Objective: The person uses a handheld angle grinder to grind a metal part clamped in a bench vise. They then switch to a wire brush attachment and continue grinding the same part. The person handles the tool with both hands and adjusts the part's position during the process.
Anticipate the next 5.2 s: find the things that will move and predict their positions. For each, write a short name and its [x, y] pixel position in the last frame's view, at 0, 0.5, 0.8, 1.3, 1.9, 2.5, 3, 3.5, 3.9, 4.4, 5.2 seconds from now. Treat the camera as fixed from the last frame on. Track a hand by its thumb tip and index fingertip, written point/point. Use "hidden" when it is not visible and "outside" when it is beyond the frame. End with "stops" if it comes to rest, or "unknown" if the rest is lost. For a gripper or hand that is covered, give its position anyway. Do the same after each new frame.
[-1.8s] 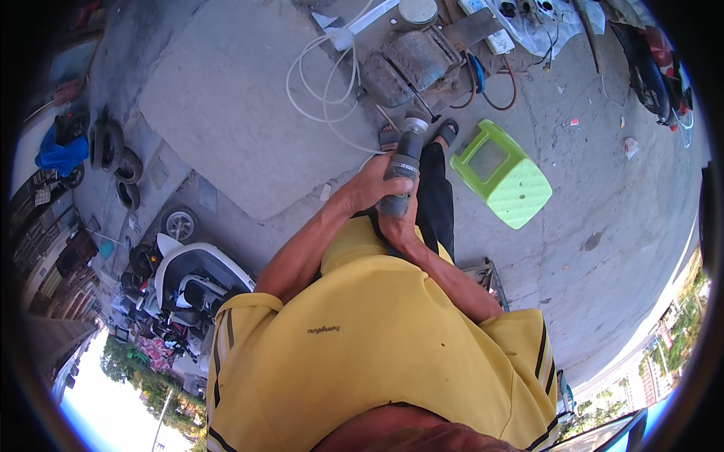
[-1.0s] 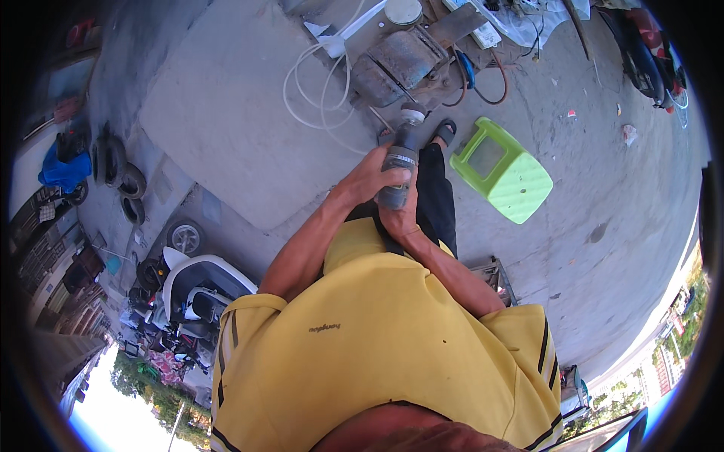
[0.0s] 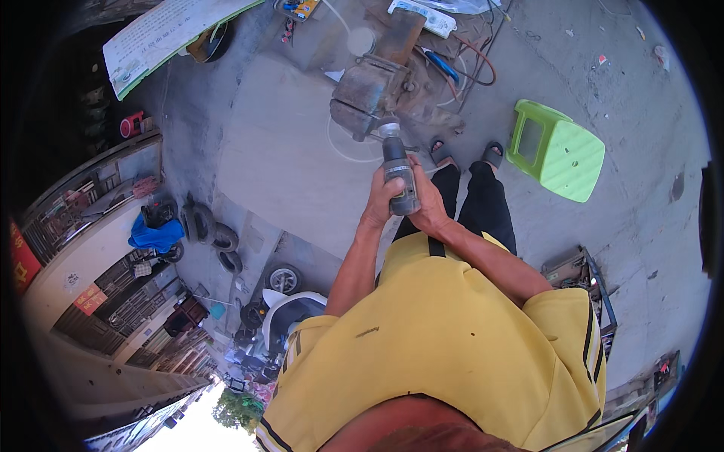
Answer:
gray cordless drill with grinding attachment: [397, 172] [425, 171] [432, 158] [440, 165] [413, 160] [422, 156] [431, 154] [453, 144] [468, 62] [450, 3] [450, 3]
left hand: [398, 181]/[411, 165] [436, 171]/[435, 166] [441, 153]/[431, 156] [438, 160]/[438, 163] [423, 156]/[412, 160] [437, 158]/[426, 159] [442, 153]/[431, 154] [452, 144]/[447, 148] [440, 187]/[438, 182] [432, 231]/[432, 225] [385, 150]/[379, 144]
right hand: [400, 198]/[406, 161] [426, 200]/[427, 184] [429, 186]/[425, 171] [433, 191]/[430, 177] [402, 184]/[402, 171] [411, 179]/[410, 167] [420, 177]/[416, 167] [442, 166]/[444, 154] [489, 85]/[483, 54] outside [453, 44]/[443, 27]

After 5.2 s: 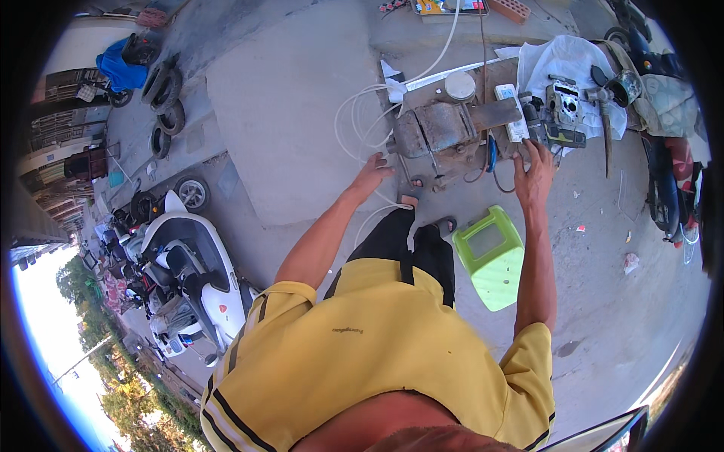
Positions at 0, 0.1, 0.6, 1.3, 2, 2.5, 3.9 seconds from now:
small metal engine valve: [433, 162] [433, 162] [434, 164] [434, 163] [434, 200] [547, 298] [590, 335]
metal bench vise handle: [405, 169] [406, 171] [401, 171] [371, 122] [364, 103] stops
left hand: [391, 169]/[388, 159] [406, 176]/[407, 171] [410, 188]/[408, 199] [348, 113]/[347, 108] [418, 167]/[423, 159] [516, 239]/[523, 230] [581, 282]/[580, 272]
right hand: [518, 155]/[524, 139] [487, 167]/[490, 158] [442, 173]/[435, 170] [433, 173]/[430, 171] [439, 200]/[450, 178] [525, 261]/[545, 236] [570, 289]/[575, 262]

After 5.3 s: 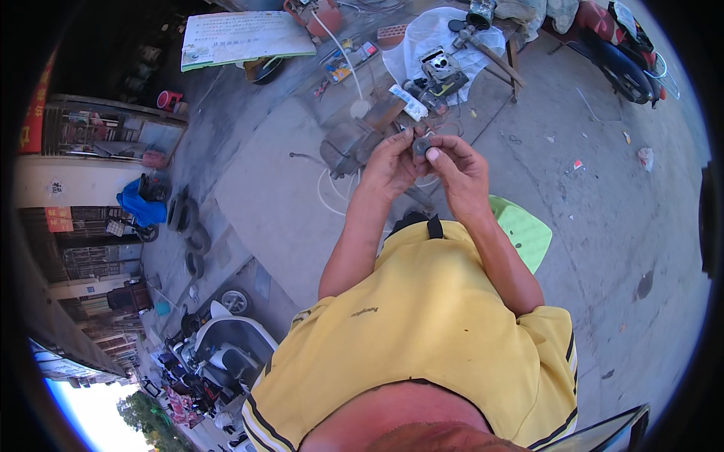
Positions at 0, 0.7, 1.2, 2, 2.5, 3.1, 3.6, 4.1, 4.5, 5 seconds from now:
small metal engine valve: [421, 144] [423, 144] [430, 141] [423, 148] [418, 139] [394, 150] [362, 158] [364, 170] [375, 177] [369, 172]
left hand: [407, 131]/[418, 132] [408, 122]/[417, 128] [408, 115]/[413, 116] [410, 142]/[414, 133] [405, 150]/[405, 139] [376, 138]/[378, 130] [346, 153]/[346, 144] [345, 156]/[351, 156] [319, 170]/[322, 170] [309, 160]/[316, 163]
right hand: [431, 152]/[427, 142] [435, 153]/[431, 143] [444, 151]/[437, 141] [439, 155]/[424, 138] [430, 152]/[428, 126] [406, 159]/[401, 141] [372, 170]/[375, 155] [374, 182]/[378, 171] [384, 185]/[386, 181] [373, 177]/[377, 174]

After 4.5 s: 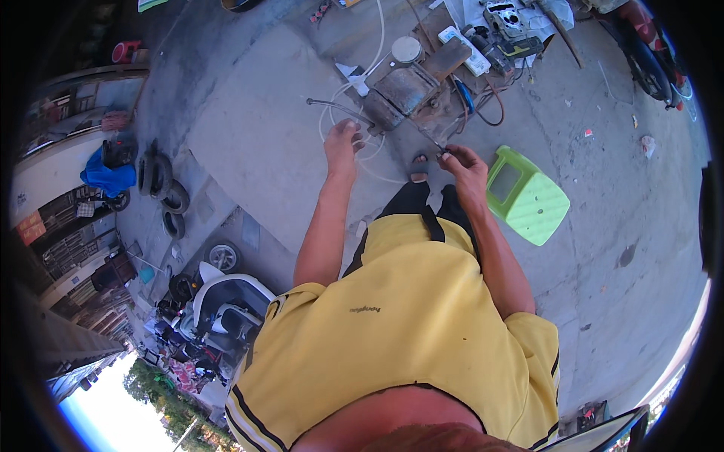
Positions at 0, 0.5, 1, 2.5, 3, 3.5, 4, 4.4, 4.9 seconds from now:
small metal engine valve: [433, 141] [422, 130] [418, 126] stops
metal bench vise handle: [339, 108] [342, 111] [341, 110] [400, 153] [399, 152] [399, 156] [400, 158] [399, 156] [409, 181]
left hand: [353, 122]/[353, 121] [330, 105]/[336, 107] [306, 98]/[324, 99] [428, 188]/[420, 191] [420, 185]/[420, 173] [415, 164]/[427, 170] [415, 166]/[422, 174] [416, 162]/[423, 172] [405, 187]/[398, 191]
right hand: [447, 154]/[446, 147] [431, 141]/[431, 135] [426, 136]/[427, 131] [426, 136]/[427, 131] [426, 140]/[429, 130] [425, 137]/[426, 131] [423, 139]/[423, 133] [452, 125]/[460, 111] [516, 57]/[501, 41]

